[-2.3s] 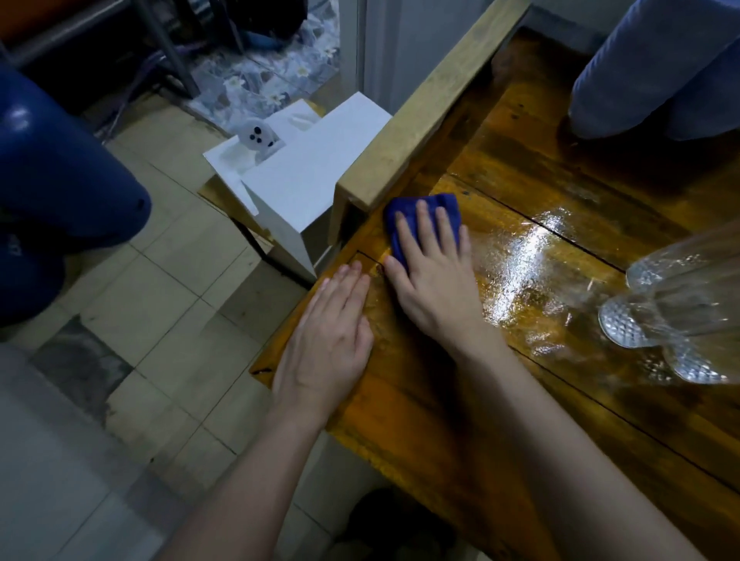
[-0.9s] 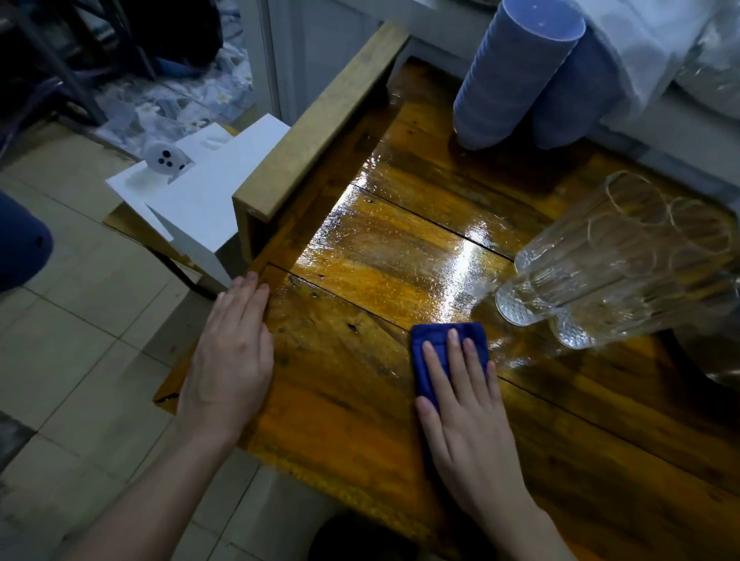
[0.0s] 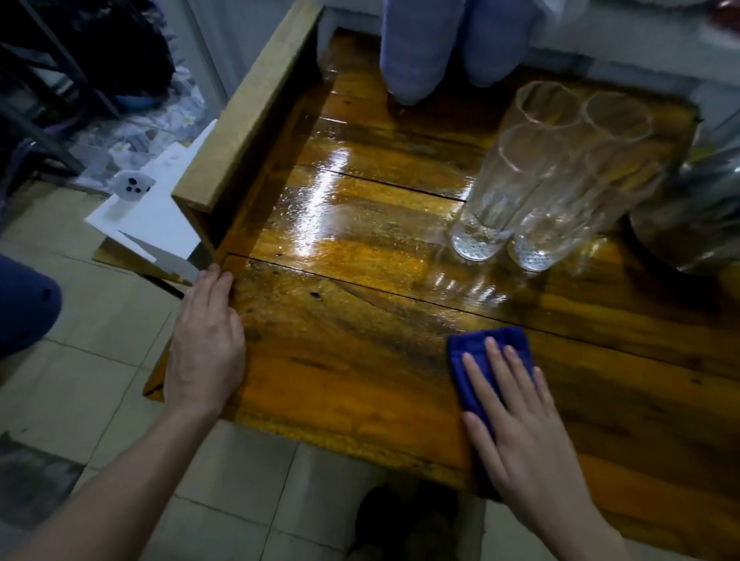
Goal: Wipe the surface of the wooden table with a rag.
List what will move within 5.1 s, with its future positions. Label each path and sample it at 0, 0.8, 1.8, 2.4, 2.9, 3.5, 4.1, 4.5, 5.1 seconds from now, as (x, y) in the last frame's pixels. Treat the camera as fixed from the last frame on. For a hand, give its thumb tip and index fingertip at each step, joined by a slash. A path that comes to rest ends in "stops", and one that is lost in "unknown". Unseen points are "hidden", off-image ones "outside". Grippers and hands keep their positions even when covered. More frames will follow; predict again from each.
blue folded rag: (490, 370) (541, 392) (612, 366) (599, 248) (596, 221) (595, 296) (531, 315) (446, 298) (300, 246)
left hand: (228, 304)/(225, 272) (459, 331)/(453, 293) (467, 332)/(463, 289) (468, 332)/(461, 289) (467, 332)/(462, 289) (469, 333)/(463, 288) (440, 319)/(438, 274) (296, 282)/(278, 250) (264, 267)/(259, 232)
right hand: (471, 408)/(478, 354) (527, 436)/(537, 379) (584, 389)/(600, 341) (575, 264)/(576, 231) (572, 233)/(567, 203) (573, 316)/(573, 274) (505, 339)/(510, 293) (423, 330)/(426, 283) (283, 282)/(277, 242)

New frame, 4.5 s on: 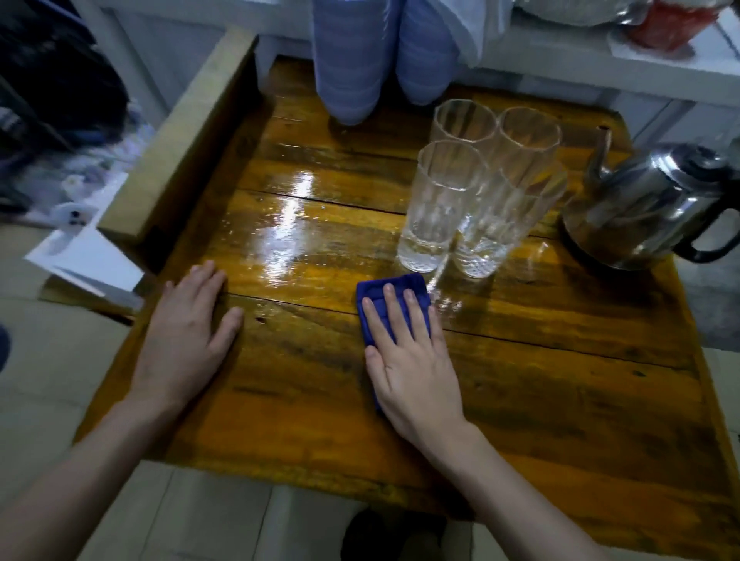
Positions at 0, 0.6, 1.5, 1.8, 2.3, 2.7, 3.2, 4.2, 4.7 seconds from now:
blue folded rag: (393, 310) (243, 269) (238, 196) (315, 177) (302, 262) (304, 351) (274, 303) (261, 309) (190, 317)
left hand: (238, 307)/(220, 275) (205, 294)/(199, 258) (208, 295)/(197, 258) (209, 295)/(196, 255) (207, 292)/(196, 253) (203, 297)/(201, 264) (178, 353)/(179, 311) (175, 360)/(177, 314) (144, 353)/(129, 313)
right hand: (372, 344)/(373, 297) (226, 308)/(218, 267) (233, 216)/(226, 186) (298, 194)/(299, 166) (277, 302)/(282, 259) (304, 399)/(288, 349) (273, 342)/(249, 305) (273, 352)/(245, 319) (207, 354)/(172, 324)

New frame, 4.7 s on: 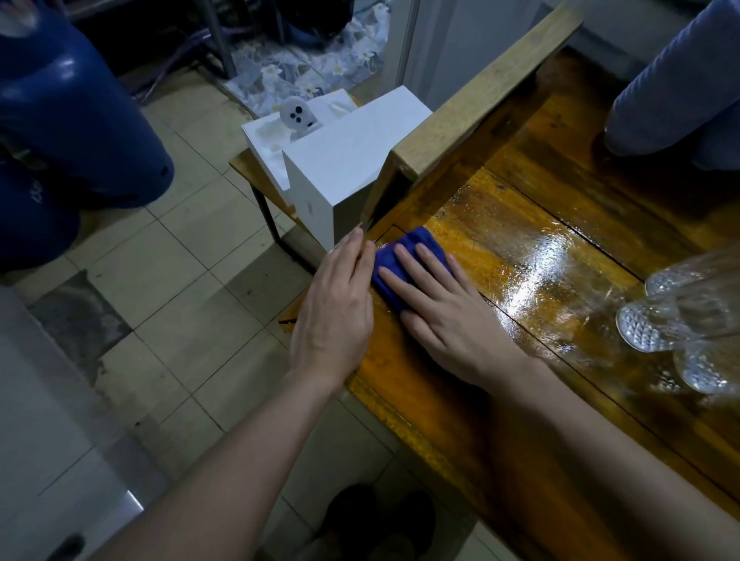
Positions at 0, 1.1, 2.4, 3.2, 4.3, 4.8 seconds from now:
blue folded rag: (410, 268) (471, 357) (682, 494) (654, 479) outside outside
left hand: (364, 279)/(365, 237) (356, 284)/(364, 247) (531, 410)/(552, 369) (550, 403)/(568, 366) (646, 434)/(662, 397) (655, 451)/(676, 403)
right hand: (409, 310)/(390, 265) (447, 401)/(451, 346) (648, 506)/(678, 462) (623, 504)/(660, 459) outside outside

